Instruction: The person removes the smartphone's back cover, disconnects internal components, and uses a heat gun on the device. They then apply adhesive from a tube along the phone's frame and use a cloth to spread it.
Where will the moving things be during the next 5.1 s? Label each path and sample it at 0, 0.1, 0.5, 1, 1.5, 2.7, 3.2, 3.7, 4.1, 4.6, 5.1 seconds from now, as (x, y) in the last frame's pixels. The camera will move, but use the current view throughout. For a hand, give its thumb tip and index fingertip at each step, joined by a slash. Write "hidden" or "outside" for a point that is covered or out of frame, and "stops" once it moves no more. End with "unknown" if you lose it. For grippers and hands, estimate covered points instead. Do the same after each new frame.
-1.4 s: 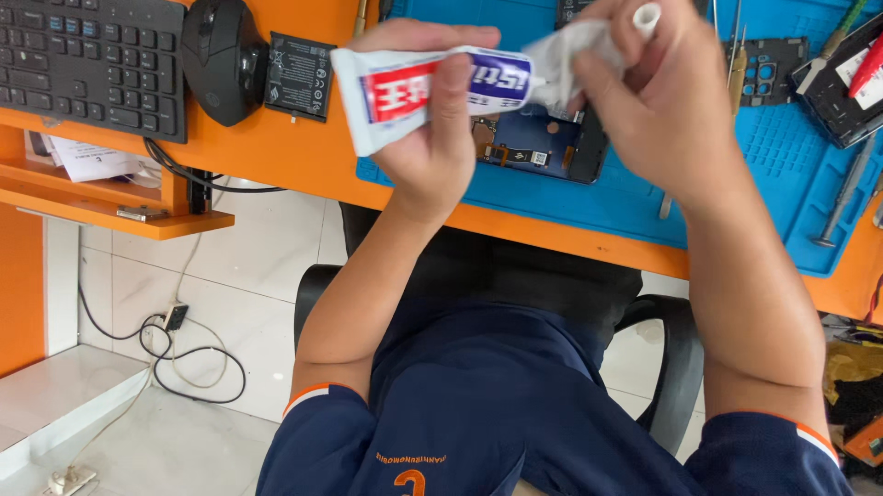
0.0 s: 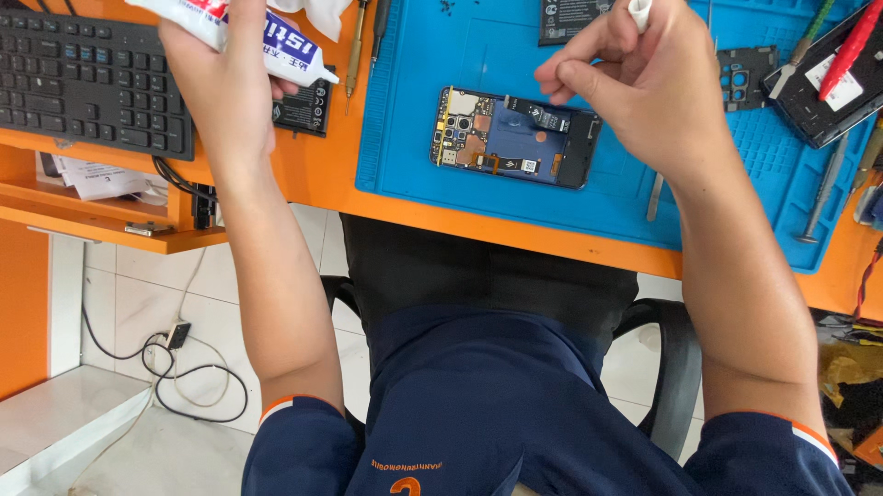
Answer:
white adhesive tube with red and blue label: (246, 30) (246, 43) (354, 125) (394, 142) (493, 157) (518, 147) (516, 151) (513, 159) (504, 164) (492, 160) (467, 152)
small white tube cap: (640, 11) (638, 14) (607, 35) (573, 57) (617, 54) (630, 66) stops
black phone ribbon cable: (541, 114) (541, 114) (541, 114) (547, 120) (580, 124) (590, 126) stops
left hand: outside/(228, 11) (242, 23)/(245, 6) (372, 129)/(361, 99) (413, 145)/(403, 114) (525, 156)/(515, 131) (546, 148)/(542, 121) (546, 153)/(538, 126) (542, 158)/(535, 138) (533, 161)/(526, 142) (520, 158)/(515, 137) (499, 150)/(490, 127)
right hand: (567, 71)/(629, 67) (554, 81)/(624, 66) (640, 10)/(633, 35) (542, 91)/(571, 95) (578, 129)/(645, 94) (609, 126)/(619, 141) (607, 125)/(619, 137) (607, 123)/(621, 138) (610, 122)/(633, 137) stops

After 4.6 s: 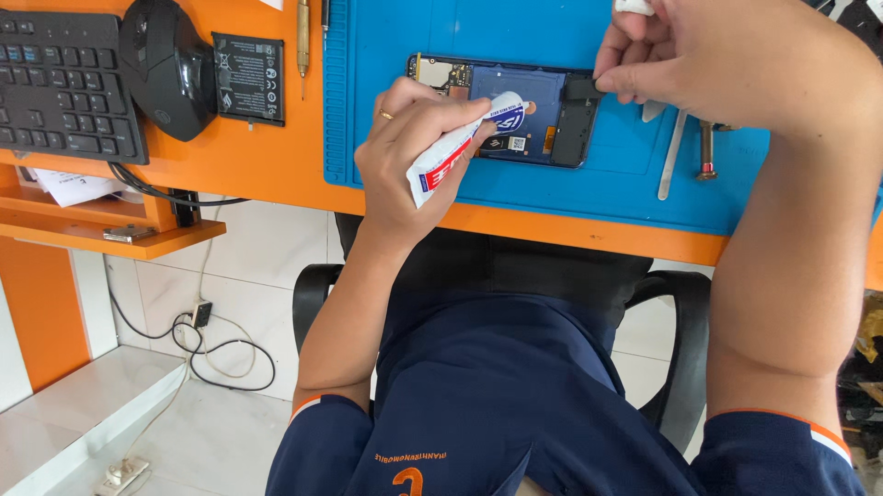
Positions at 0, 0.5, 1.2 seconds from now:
white adhesive tube with red and blue label: (462, 143) (433, 136) (463, 152)
left hand: (497, 137)/(486, 115) (471, 131)/(457, 104) (499, 144)/(485, 121)
right hand: (609, 81)/(630, 97) (611, 82)/(638, 94) (610, 79)/(646, 86)

